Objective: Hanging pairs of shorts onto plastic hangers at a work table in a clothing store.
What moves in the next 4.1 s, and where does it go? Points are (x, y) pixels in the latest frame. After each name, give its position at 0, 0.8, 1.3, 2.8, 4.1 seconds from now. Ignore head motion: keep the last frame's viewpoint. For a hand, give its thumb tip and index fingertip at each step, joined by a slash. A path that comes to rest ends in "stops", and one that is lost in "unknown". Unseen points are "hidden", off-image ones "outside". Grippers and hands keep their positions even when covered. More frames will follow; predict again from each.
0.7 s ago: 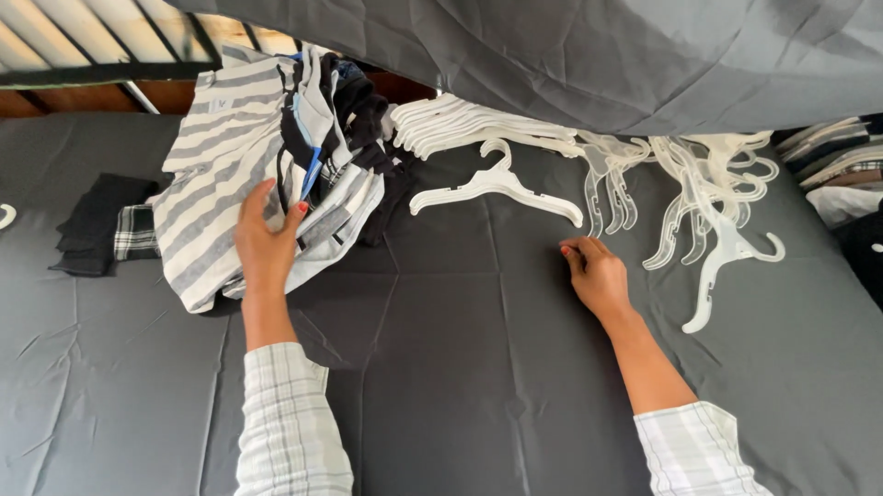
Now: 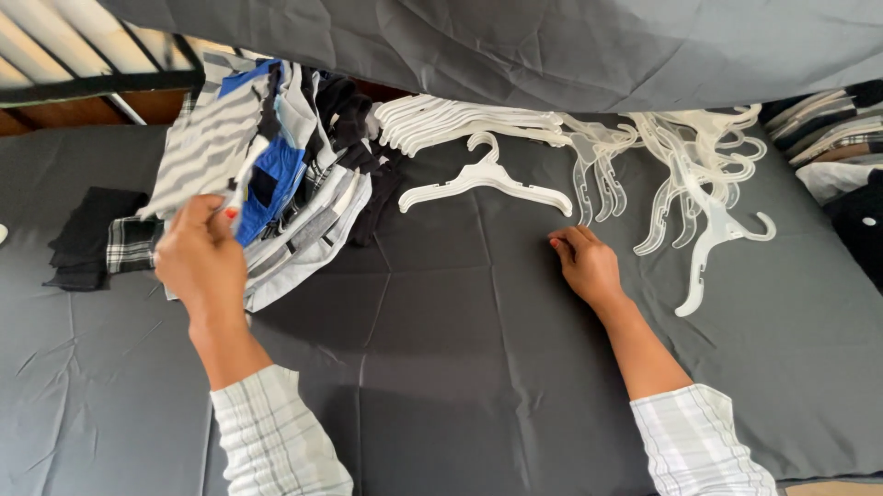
grey and white striped shorts: (210, 149) (502, 344) (525, 282) (485, 331) (485, 331)
left hand: (224, 219)/(229, 209) (434, 259)/(427, 222) (386, 252)/(378, 240) (447, 352)/(446, 301) (481, 333)/(480, 286)
right hand: (556, 243)/(552, 240) (581, 264)/(594, 251) (681, 226)/(675, 215) (553, 310)/(566, 263) (523, 312)/(521, 271)

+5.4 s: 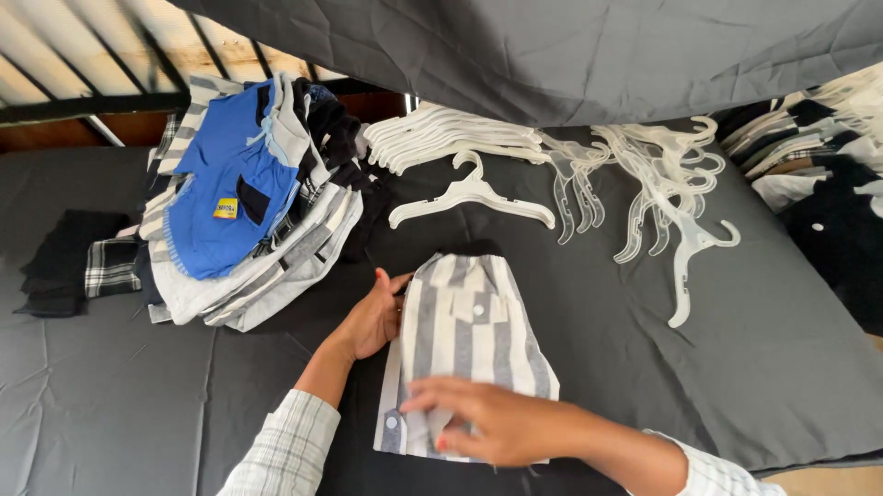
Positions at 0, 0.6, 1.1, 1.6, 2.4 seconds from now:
left hand: (387, 272)/(426, 276) (421, 313)/(438, 269) (443, 365)/(436, 300) (427, 370)/(427, 307) (478, 318)/(490, 291)
right hand: (451, 428)/(411, 404) (462, 356)/(462, 308) (484, 327)/(483, 287) (433, 421)/(417, 362) (442, 417)/(436, 367)

